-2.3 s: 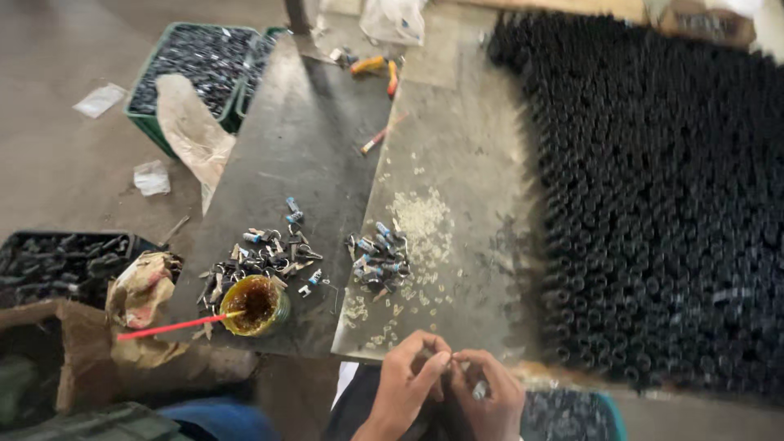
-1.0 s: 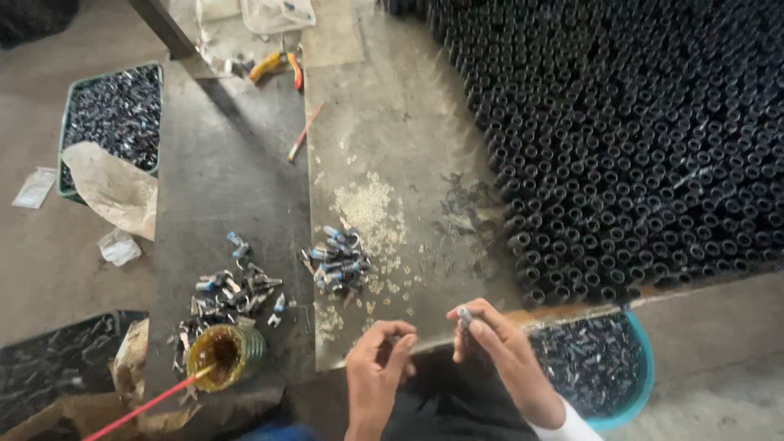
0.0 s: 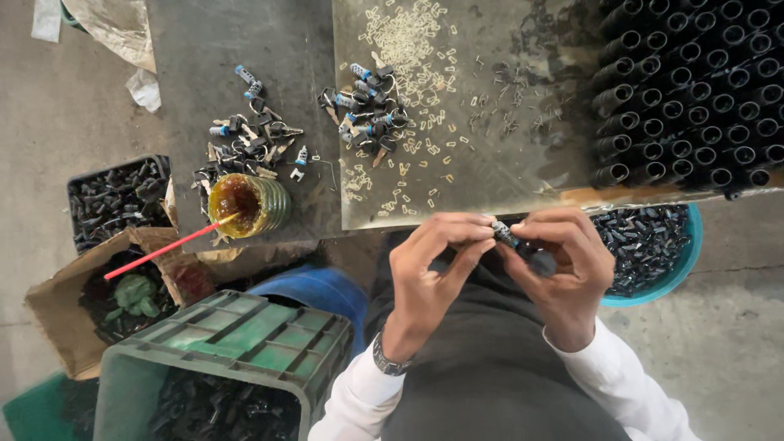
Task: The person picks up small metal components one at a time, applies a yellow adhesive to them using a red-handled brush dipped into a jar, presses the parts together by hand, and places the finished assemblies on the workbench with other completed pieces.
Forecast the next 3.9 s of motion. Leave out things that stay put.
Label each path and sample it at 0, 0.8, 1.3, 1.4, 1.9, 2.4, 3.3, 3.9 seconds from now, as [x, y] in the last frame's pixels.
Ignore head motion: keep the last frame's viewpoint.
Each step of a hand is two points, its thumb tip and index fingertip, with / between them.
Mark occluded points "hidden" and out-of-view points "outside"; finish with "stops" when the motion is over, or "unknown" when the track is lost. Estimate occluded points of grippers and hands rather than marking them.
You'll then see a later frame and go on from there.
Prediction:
red-handled brush: [172, 247] [172, 247] [172, 247] [172, 247] [172, 247] [172, 247] [172, 247] [179, 234]
lock cylinder with keys: [505, 234] [503, 234] [497, 236] [491, 234] [489, 229] [487, 224] [493, 233] [449, 236]
left hand: [485, 239]/[481, 229] [489, 242]/[483, 235] [485, 242]/[477, 236] [482, 240]/[473, 235] [483, 240]/[475, 233] [474, 231]/[466, 224] [466, 246]/[460, 234] [176, 232]/[170, 229]
right hand: [504, 247]/[522, 228] [505, 252]/[515, 244] [503, 254]/[509, 243] [498, 252]/[503, 237] [500, 247]/[502, 224] [485, 238]/[489, 216] [492, 243]/[483, 227] [458, 249]/[451, 233]

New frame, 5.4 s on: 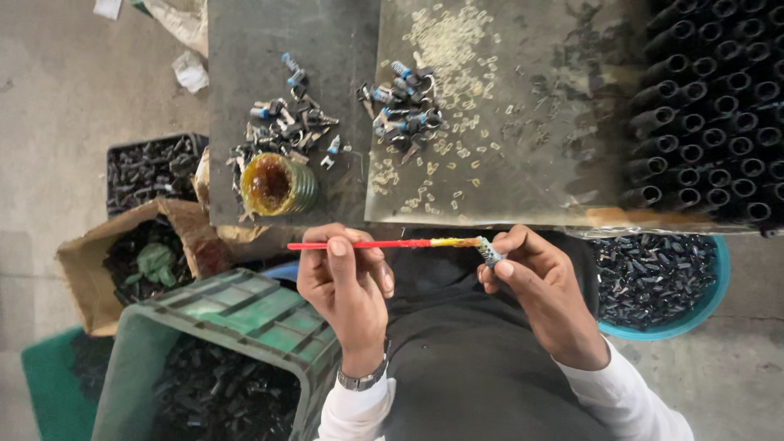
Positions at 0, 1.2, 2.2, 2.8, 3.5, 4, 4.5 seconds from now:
red-handled brush: [386, 244] [209, 215] stops
lock cylinder with keys: hidden [386, 118] [533, 258] [537, 251] [538, 256] [521, 258] [515, 264]
left hand: [343, 237]/[357, 237] [397, 142]/[395, 123] [468, 218]/[466, 207] [478, 233]/[480, 212] [490, 246]/[488, 239] [506, 259]/[505, 249] [505, 263]/[505, 252]
right hand: [502, 263]/[501, 256] [651, 292]/[665, 275] [539, 262]/[548, 255] [544, 262]/[523, 252] [537, 265]/[533, 263] [536, 264]/[510, 269] [532, 269]/[510, 277]

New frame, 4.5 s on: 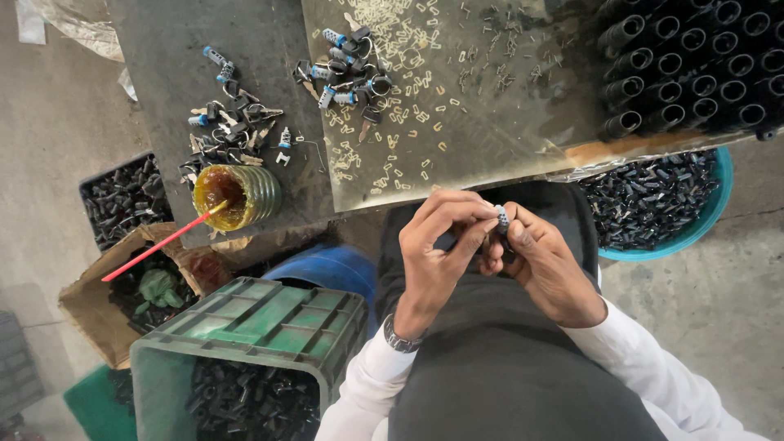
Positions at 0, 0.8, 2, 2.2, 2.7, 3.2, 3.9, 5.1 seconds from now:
red-handled brush: [165, 241] [165, 241] [165, 241] [165, 241] [165, 241] [165, 241] [165, 241] [353, 248]
lock cylinder with keys: [501, 219] [496, 225] [503, 245] [503, 249] [491, 253] [490, 244] [491, 239] [473, 230]
left hand: [489, 222]/[487, 210] [487, 235]/[488, 208] [493, 255]/[490, 223] [491, 258]/[493, 232] [481, 256]/[484, 238] [477, 251]/[482, 231] [401, 241]/[389, 214] [284, 261]/[306, 253]
right hand: [520, 221]/[500, 233] [505, 227]/[493, 224] [523, 244]/[534, 243] [523, 242]/[530, 238] [515, 245]/[517, 243] [511, 239]/[515, 236] [509, 237]/[522, 237] [482, 235]/[502, 224]

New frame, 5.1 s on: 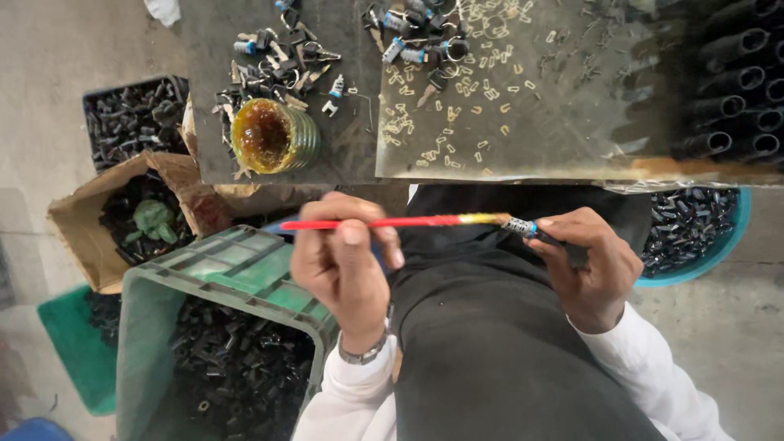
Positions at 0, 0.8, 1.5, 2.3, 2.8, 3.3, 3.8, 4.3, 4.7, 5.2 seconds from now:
red-handled brush: [394, 222] [194, 212] [179, 170] stops
lock cylinder with keys: [522, 228] [592, 225] [689, 258] hidden hidden hidden hidden hidden hidden hidden
lock cylinder with keys: hidden hidden hidden [567, 230] [565, 234] [603, 246] [645, 246] [601, 176] [570, 135] [589, 189]
left hand: [342, 222]/[359, 217] [136, 247]/[164, 235] [425, 60]/[427, 42] [554, 140]/[552, 92] [528, 197]/[536, 185] [569, 242]/[576, 230] [615, 245]/[629, 235] [564, 174]/[564, 166] [486, 122]/[485, 127] [534, 171]/[531, 163]
right hand: [530, 235]/[556, 227] [606, 233]/[619, 233] [671, 240]/[686, 235] [556, 232]/[542, 238] [551, 233]/[544, 232] [590, 245]/[566, 245] [627, 248]/[617, 246] [575, 180]/[576, 174] [557, 131]/[561, 126] [594, 201]/[591, 180]

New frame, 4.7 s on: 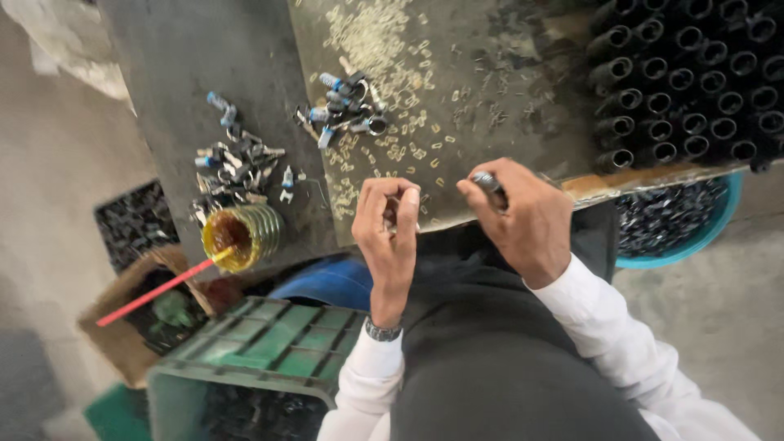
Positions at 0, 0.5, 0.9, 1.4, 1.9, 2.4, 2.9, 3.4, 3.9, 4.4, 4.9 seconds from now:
red-handled brush: [165, 287] [165, 287] [165, 287] [165, 287] [165, 287] [165, 287] [189, 261] [185, 288] [369, 253] [406, 252] [391, 250]
lock cylinder with keys: [488, 185] [524, 222] [516, 233] [515, 238] [515, 239] [508, 257] [498, 237] [514, 222] [507, 241] [524, 248] [520, 248]
left hand: [411, 192]/[413, 195] [461, 226]/[457, 220] [495, 238]/[490, 228] [499, 243]/[493, 236] [503, 246]/[496, 237] [453, 247]/[448, 227] [162, 271]/[154, 265] [144, 306]/[167, 299] [314, 259]/[334, 253] [372, 251]/[385, 248] [353, 254]/[366, 249]
right hand: [475, 184]/[478, 179] [530, 233]/[525, 213] [516, 247]/[529, 230] [515, 246]/[539, 242] [515, 250]/[531, 254] [518, 255]/[522, 249] [493, 235]/[507, 221] [511, 226]/[525, 214] [510, 249]/[540, 231] [525, 252]/[555, 243] [526, 252]/[552, 245]

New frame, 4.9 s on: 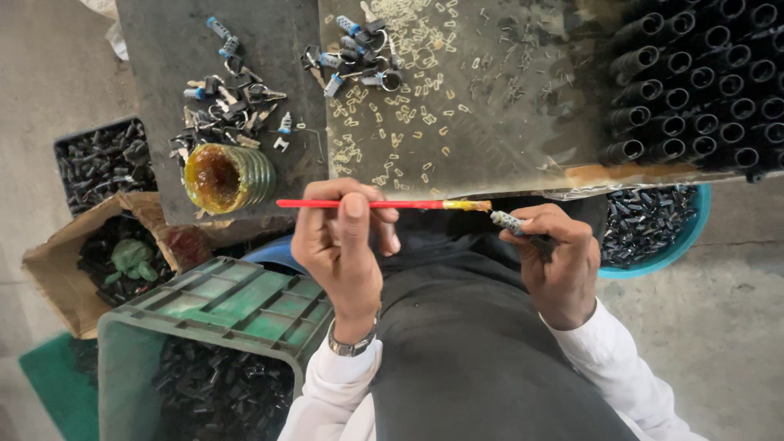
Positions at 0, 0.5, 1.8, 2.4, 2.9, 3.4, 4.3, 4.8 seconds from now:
red-handled brush: [385, 205] [137, 204] stops
lock cylinder with keys: [511, 223] [538, 220] hidden hidden hidden hidden hidden hidden
lock cylinder with keys: [375, 80] [375, 80] [481, 224] [545, 239] [527, 201] [512, 208] stops
left hand: [349, 195]/[362, 195] [93, 262]/[66, 260] [508, 232]/[494, 208] [494, 172]/[479, 130] [456, 200]/[461, 188] [477, 210]/[477, 199] [501, 208]/[502, 195] [499, 213]/[502, 196]
right hand: [516, 229]/[544, 223] [540, 220]/[562, 214] [489, 237]/[485, 203] [529, 241]/[547, 231] [530, 215]/[512, 200] [519, 222]/[524, 212] [506, 223]/[529, 216] [505, 223]/[525, 225]

